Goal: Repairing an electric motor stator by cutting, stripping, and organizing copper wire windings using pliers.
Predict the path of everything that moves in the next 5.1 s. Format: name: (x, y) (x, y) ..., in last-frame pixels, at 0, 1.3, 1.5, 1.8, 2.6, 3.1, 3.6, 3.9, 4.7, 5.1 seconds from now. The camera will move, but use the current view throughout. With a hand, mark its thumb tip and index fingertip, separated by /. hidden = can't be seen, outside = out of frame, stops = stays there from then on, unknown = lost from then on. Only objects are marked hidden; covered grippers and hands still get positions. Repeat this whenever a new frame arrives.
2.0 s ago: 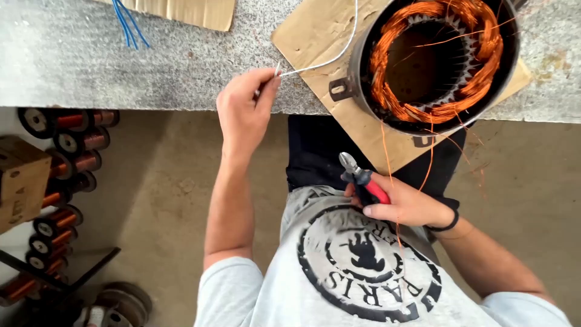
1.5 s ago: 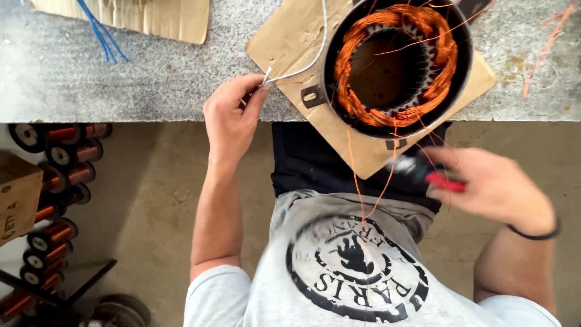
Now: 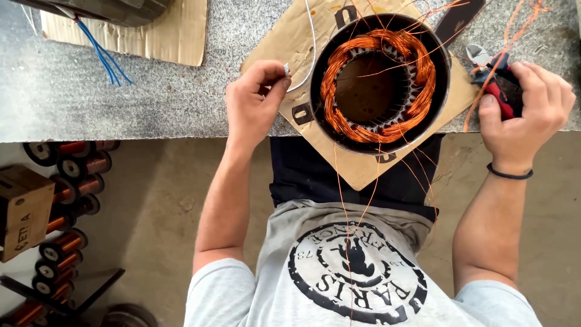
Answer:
red and blue cutting pliers: (492, 80) (501, 91) stops
short white insulating sleeve: (287, 70) (375, 217) (388, 216) (409, 185) (431, 118) (438, 115) (435, 117) (428, 118) (378, 114) (365, 123)
left hand: (288, 81)/(287, 74) (365, 210)/(365, 199) (378, 205)/(375, 195) (367, 170)/(361, 158) (388, 131)/(398, 121) (386, 130)/(399, 121) (387, 128)/(401, 117) (386, 129)/(396, 118) (361, 115)/(366, 105) (365, 132)/(370, 114)
right hand: (489, 93)/(512, 68) (388, 221)/(393, 193) (388, 218)/(383, 205) (412, 190)/(422, 183) (433, 126)/(426, 101) (440, 127)/(431, 101) (438, 124)/(441, 104) (430, 128)/(426, 102) (370, 112)/(381, 106) (363, 116)/(375, 113)

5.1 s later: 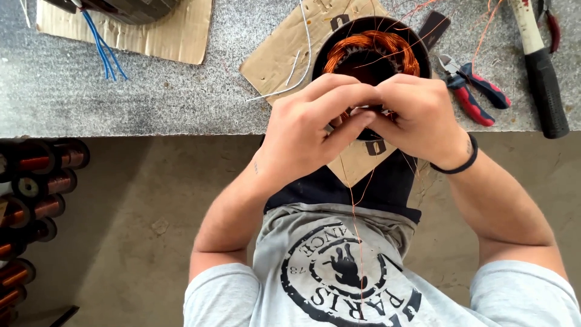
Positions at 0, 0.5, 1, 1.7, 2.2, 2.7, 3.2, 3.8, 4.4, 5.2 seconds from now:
short white insulating sleeve: (293, 68) (293, 68) (293, 68) (293, 68) (293, 68) (278, 51) (296, 78) (258, 83) (258, 88) (267, 89)
left hand: (369, 109)/(374, 92) (362, 93)/(371, 96) (361, 94)/(371, 96) (263, 94)/(264, 86) (275, 65)/(286, 77) (272, 71)/(273, 73) (302, 89)/(308, 77) (267, 88)/(269, 80) (267, 93)/(266, 81) (275, 91)/(274, 79)
right hand: (360, 106)/(370, 104) (360, 108)/(363, 101) (358, 110)/(364, 102) (381, 107)/(379, 98) (381, 110)/(380, 102) (389, 104)/(389, 100) (323, 81)/(328, 79) (291, 94)/(295, 80) (297, 86)/(305, 84) (300, 83)/(306, 82)

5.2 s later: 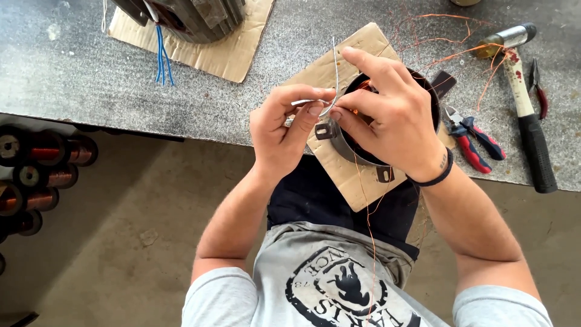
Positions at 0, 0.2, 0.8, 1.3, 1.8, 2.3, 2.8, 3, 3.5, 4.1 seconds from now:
short white insulating sleeve: (309, 102) (321, 107) (334, 105) (341, 105) (358, 110) (361, 103) (352, 105) (349, 103) hidden hidden
left hand: (316, 104)/(317, 95) (326, 106)/(331, 97) (340, 105)/(348, 98) (345, 107)/(350, 102) (359, 118)/(360, 109) (347, 107)/(349, 102) (348, 110)/(350, 90) (346, 107)/(347, 102) (350, 107)/(349, 105) (344, 110)/(347, 100)
right hand: (334, 103)/(338, 103) (336, 105)/(340, 101) (350, 102)/(354, 102) (362, 114)/(360, 101) (358, 108)/(359, 102) (358, 103)/(356, 99) (352, 105)/(353, 101) (351, 106)/(353, 86) (347, 98)/(360, 99) (349, 94)/(361, 100)

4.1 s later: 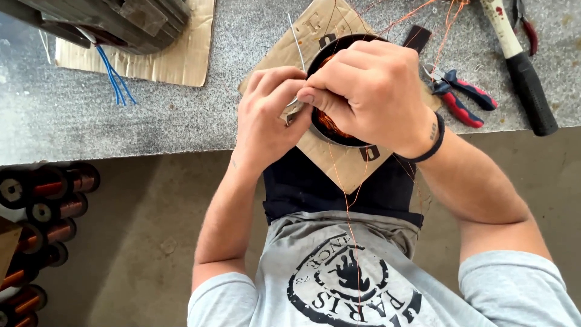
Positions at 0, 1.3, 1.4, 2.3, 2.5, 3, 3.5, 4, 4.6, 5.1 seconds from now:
short white insulating sleeve: hidden (340, 118) (340, 118) hidden hidden (347, 120) (350, 121) (340, 114) (336, 120) (328, 113)
short white insulating sleeve: hidden (319, 96) (319, 95) (315, 101) (316, 101) (321, 105) (322, 105) (321, 105) (325, 109) (323, 110)
left hand: (308, 98)/(308, 87) (313, 94)/(304, 100) (311, 98)/(304, 99) (301, 96)/(308, 94) (302, 97)/(316, 98) (306, 94)/(319, 99) (306, 95)/(317, 100) (305, 91)/(318, 99) stops
right hand: (297, 87)/(315, 88) (366, 99)/(364, 81) (353, 103)/(353, 75) (319, 115)/(324, 111) (315, 117)/(321, 112) (344, 125)/(345, 120) (345, 127)/(346, 120) (343, 121)/(349, 119) (343, 114)/(358, 123) (330, 115)/(362, 123)

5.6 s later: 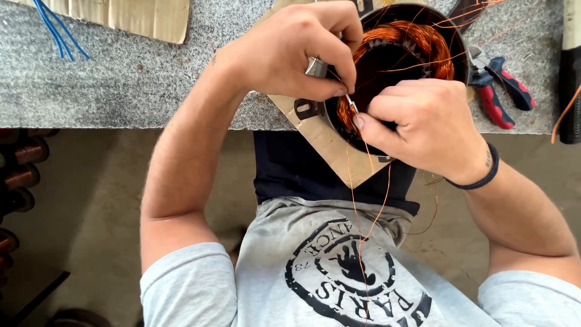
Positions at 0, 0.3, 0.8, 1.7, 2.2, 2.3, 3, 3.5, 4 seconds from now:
short white insulating sleeve: (356, 111) (358, 113) (359, 116) (359, 120) (360, 119) (359, 117) (370, 126) (381, 123) (381, 123)
short white insulating sleeve: (350, 100) (350, 100) (352, 103) (357, 110) (364, 113) (366, 113) (376, 118) (392, 110) (383, 104)
left hand: (343, 85)/(351, 90) (339, 80)/(350, 92) (359, 83)/(359, 108) (350, 76)/(352, 97) (370, 97)/(364, 100) (371, 95)/(352, 103) (376, 96)/(359, 107) (393, 90)/(370, 103) (376, 93)/(365, 100)
right hand: (361, 110)/(398, 130) (361, 114)/(390, 129) (365, 113)/(387, 130) (367, 116)/(380, 123) (367, 115)/(383, 120) (370, 115)/(383, 119) (381, 130)/(385, 123) (478, 145)/(472, 144) (431, 151)/(413, 131)

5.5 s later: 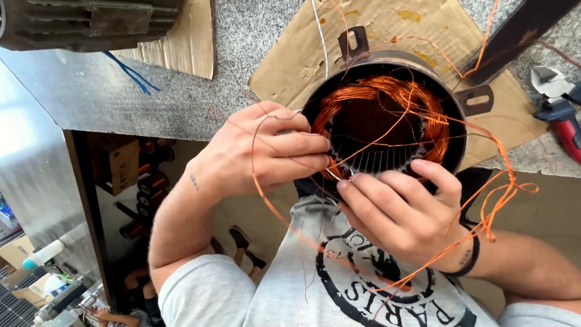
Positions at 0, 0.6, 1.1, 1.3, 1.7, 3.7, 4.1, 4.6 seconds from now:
long white insulating sleeve: (325, 56) (325, 56) (325, 56) (325, 56) (325, 56) (325, 56) (325, 56) (311, 58)
short white insulating sleeve: (349, 176) (337, 174) (336, 157) (334, 161) (332, 161) hidden hidden hidden
short white insulating sleeve: (332, 174) (331, 168) (336, 136) (346, 130) (346, 131) (299, 153) (311, 148) (311, 148)
left hand: (319, 156)/(325, 159) (318, 161)/(311, 167) (291, 134)/(294, 145) (298, 134)/(307, 144) (304, 129)/(305, 142) (315, 218)/(310, 204) (270, 161)/(265, 157) (263, 109)/(264, 107)
right hand: (342, 194)/(345, 185) (315, 196)/(322, 179) (319, 190)/(331, 171) (317, 193)/(328, 172) (315, 192)/(326, 174) outside (377, 254)/(377, 254) (310, 242)/(307, 243)

